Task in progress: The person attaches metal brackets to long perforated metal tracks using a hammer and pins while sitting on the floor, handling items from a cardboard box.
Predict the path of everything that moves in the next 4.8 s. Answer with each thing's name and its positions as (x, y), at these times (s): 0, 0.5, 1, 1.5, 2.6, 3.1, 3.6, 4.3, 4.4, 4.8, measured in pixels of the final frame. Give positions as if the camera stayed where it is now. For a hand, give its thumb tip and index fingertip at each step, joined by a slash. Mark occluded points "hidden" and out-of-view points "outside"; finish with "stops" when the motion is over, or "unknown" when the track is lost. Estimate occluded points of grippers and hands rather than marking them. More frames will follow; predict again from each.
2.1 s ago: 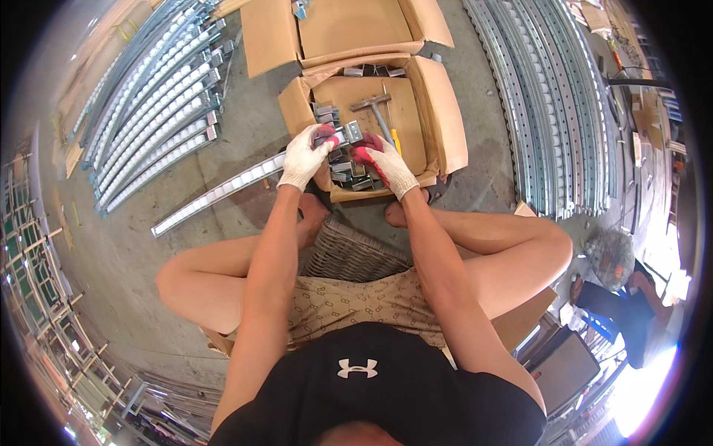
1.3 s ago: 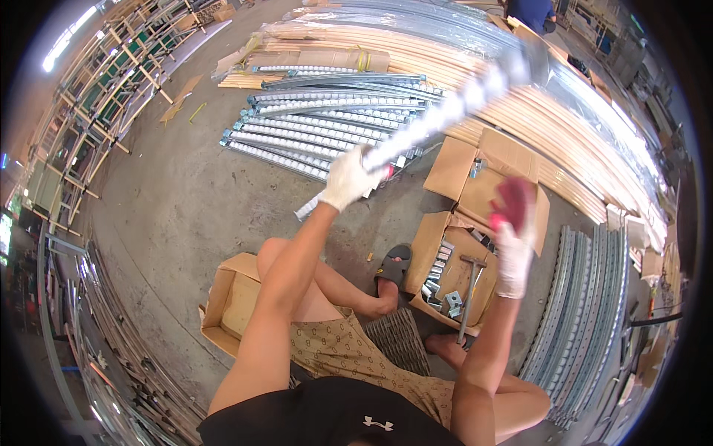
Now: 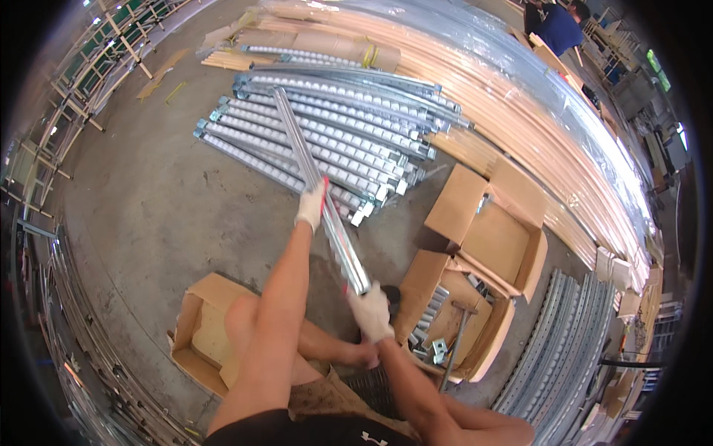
metal roller track: (319, 195) (324, 185) (341, 148) hidden hidden hidden hidden hidden hidden hidden
metal roller track: hidden hidden hidden (543, 354) (560, 354) (433, 283) (333, 269) (366, 304) (372, 303) (374, 304)
left hand: (323, 177)/(326, 189) (326, 176)/(332, 185) (327, 155)/(328, 164) (358, 235)/(354, 238) (410, 298)/(406, 292) (409, 236)/(414, 242) (325, 250)/(327, 254) (436, 322)/(441, 309) stops
right hand: (346, 286)/(369, 288) (367, 276)/(385, 273) (390, 195)/(397, 201) (498, 251)/(503, 241) (531, 390)/(529, 393) (507, 341)/(505, 329) (454, 334)/(452, 324) (444, 320)/(443, 315) stops

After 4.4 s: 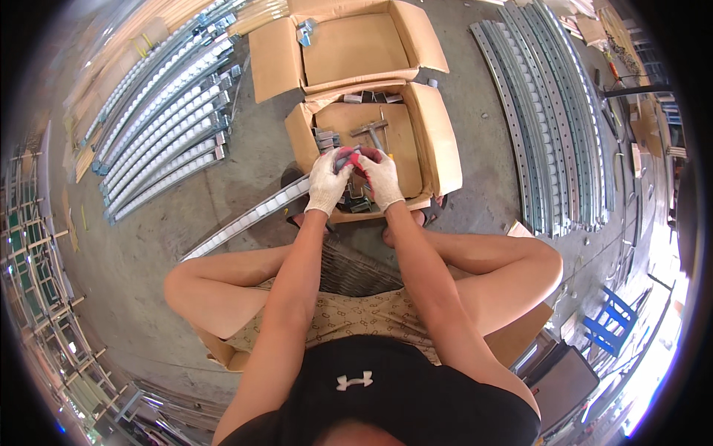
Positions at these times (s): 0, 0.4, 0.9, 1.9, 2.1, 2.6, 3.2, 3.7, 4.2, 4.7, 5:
small metal bracket: hidden hidden hidden hidden hidden hidden hidden (363, 129) (397, 165) (377, 174) (374, 175)
left hand: (349, 166)/(344, 150) (348, 170)/(346, 154) (349, 172)/(345, 155) (347, 172)/(341, 156) (347, 172)/(341, 154) (347, 173)/(342, 155) (361, 177)/(350, 150) (354, 189)/(346, 161) (362, 183)/(352, 155) (359, 191)/(352, 162) (360, 195)/(351, 165)
right hand: (356, 155)/(358, 150) (361, 152)/(359, 153) (364, 153)/(359, 153) (357, 152)/(355, 154) (359, 157)/(355, 151) (361, 152)/(356, 155) (361, 131)/(360, 127) (357, 119)/(355, 124) (388, 148)/(395, 145) (386, 154)/(381, 157) (370, 160)/(376, 169)

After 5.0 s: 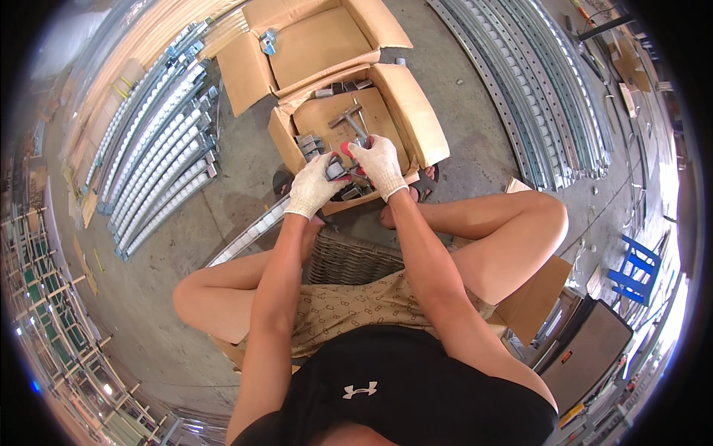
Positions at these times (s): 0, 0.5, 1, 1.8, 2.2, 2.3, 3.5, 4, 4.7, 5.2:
metal roller track: (273, 215) (272, 217) (274, 215) (271, 220) (269, 214) (270, 212) (256, 214) (257, 216) (263, 209) (266, 203)
metal-handled hammer: (358, 129) (358, 129) (358, 129) (358, 129) (358, 129) (344, 129) (383, 158) (386, 155) (377, 159) (375, 155)
small metal bracket: (356, 159) (349, 165) (349, 163) (341, 169) (342, 154) (344, 152) (316, 152) (327, 153) (338, 141) (341, 132)
left hand: (348, 181)/(334, 155) (349, 185)/(335, 158) (348, 186)/(335, 158) (351, 187)/(336, 157) (351, 177)/(332, 151) (351, 175)/(333, 150) (331, 166)/(314, 141) (321, 185)/(299, 153) (295, 199)/(281, 186) (300, 193)/(284, 177)
right hand: (349, 146)/(359, 153) (343, 151)/(358, 161) (345, 152)/(358, 162) (349, 154)/(358, 150) (374, 142)/(393, 134) (373, 151)/(388, 143) (412, 182)/(410, 156) (413, 169)/(411, 153) (399, 162)/(395, 147) (401, 171)/(401, 148)

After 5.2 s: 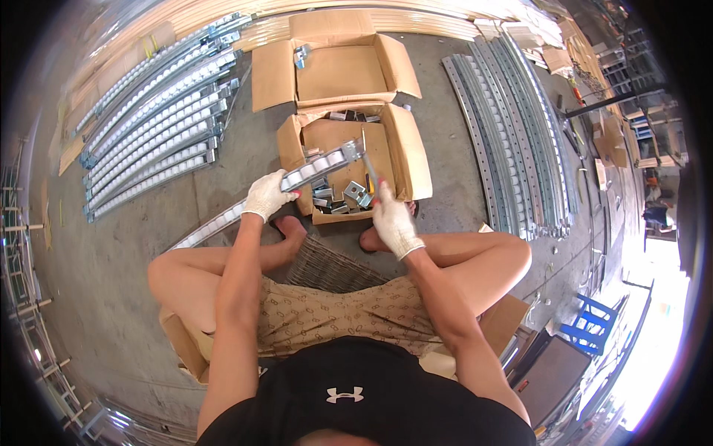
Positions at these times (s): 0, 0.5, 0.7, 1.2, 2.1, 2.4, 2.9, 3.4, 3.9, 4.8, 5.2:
metal roller track: (262, 198) (232, 172) (137, 141) (231, 190) (260, 202) (283, 200) (283, 200) (283, 200) (282, 197) (269, 196) (277, 199)
metal-handled hammer: (373, 178) (377, 182) (349, 173) (370, 192) stops
small metal bracket: (351, 151) (312, 95) outside (92, 185) (170, 179) (181, 160) hidden hidden hidden (179, 235) (176, 229)
small metal bracket: (302, 56) (302, 56) (302, 56) (302, 56) (307, 52) (339, 53) (415, 104) (440, 126) (458, 121) (397, 164) (396, 171)
flat cardboard sheet: (342, 71) (342, 71) (342, 71) (342, 71) (342, 71) (342, 71) (331, 77) (370, 21) (412, 47) stops
left hand: (293, 199)/(281, 181) (267, 156)/(249, 139) (154, 78)/(137, 79) (136, 170)/(137, 175) (295, 183)/(289, 182) (302, 105)/(296, 101) (315, 82)/(290, 75) (359, 7)/(344, 9) (368, 175)/(362, 150) (364, 190)/(365, 157) (372, 197)/(371, 165)
right hand: (391, 198)/(394, 178) (380, 193)/(385, 178) (350, 179)/(355, 165) (357, 149)/(352, 158) (298, 61)/(303, 67) (342, 68)/(339, 76) (404, 124)/(397, 128) (425, 135)/(417, 138) (443, 127)/(443, 125) (395, 154)/(402, 150) (389, 163)/(398, 155)

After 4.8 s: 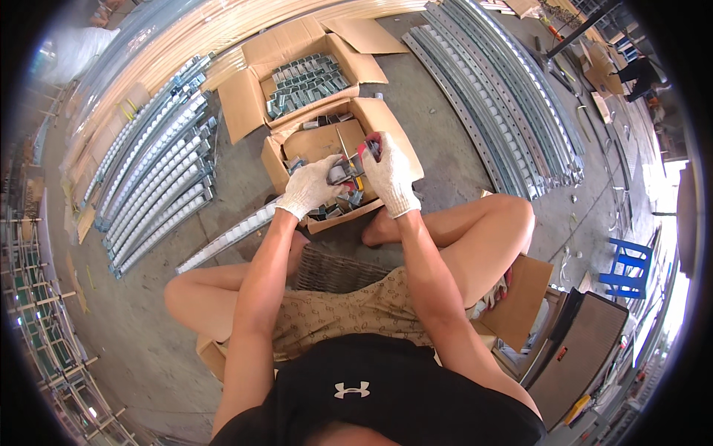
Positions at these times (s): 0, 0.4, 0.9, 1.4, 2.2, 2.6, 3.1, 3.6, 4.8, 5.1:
metal roller track: (262, 217) (269, 218) (260, 223) (256, 224) (250, 211) (252, 208) (248, 212) (248, 212) (261, 214) (251, 221)
metal-handled hammer: (363, 188) (363, 188) (363, 188) (363, 188) (378, 148) (375, 158) (372, 156) (404, 143) (364, 182) (381, 180)
small metal bracket: (180, 270) (177, 266) (165, 268) (156, 268) (156, 264) (159, 260) (160, 264) (160, 264) (168, 274) (170, 276)
small metal bracket: (362, 157) (358, 165) (333, 173) (327, 172) (321, 146) (319, 145) (318, 151) (318, 154) (331, 168) (331, 171)
left hand: (346, 190)/(340, 157) (355, 195)/(348, 164) (357, 196)/(348, 163) (360, 190)/(349, 156) (341, 170)/(331, 148) (338, 170)/(328, 150) (329, 173)/(321, 154) (327, 173)/(319, 157) (323, 194)/(313, 161) (277, 218)/(271, 196)
right hand: (364, 147)/(372, 141) (360, 158)/(368, 147) (358, 168)/(363, 154) (356, 159)/(360, 151) (390, 156)/(391, 151) (402, 190)/(396, 157) (393, 199)/(393, 164) (388, 196)/(393, 160) (369, 198)/(370, 181) (389, 189)/(385, 179)

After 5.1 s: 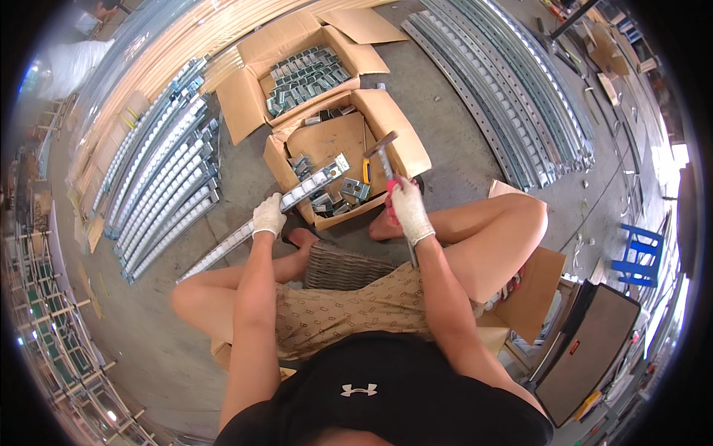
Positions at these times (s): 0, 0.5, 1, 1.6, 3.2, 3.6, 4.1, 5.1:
metal roller track: (261, 220) (261, 202) (259, 208) (259, 208) (266, 211) (266, 212) (267, 211) (269, 219)
metal-handled hammer: (389, 174) (407, 166) (418, 175) (407, 171) (382, 183) stops
small metal bracket: (182, 279) (192, 271) (190, 270) (185, 270) (179, 264) (179, 263) (183, 265) (188, 275)
small metal bracket: (338, 166) (331, 146) (331, 156) (329, 157) (348, 161) stops
left hand: (286, 216)/(279, 194) (274, 213)/(269, 191) (276, 214)/(272, 191) (277, 211)/(273, 189) (334, 184)/(327, 177) (335, 180)/(327, 173) (318, 171)/(313, 165) (326, 176)/(324, 167)
right hand: (397, 183)/(392, 172) (406, 174)/(398, 170) (411, 184)/(401, 183) (396, 181)/(391, 173) (339, 173)/(345, 167) (342, 170)/(344, 166) (339, 172)/(338, 165) (336, 201)/(338, 185)

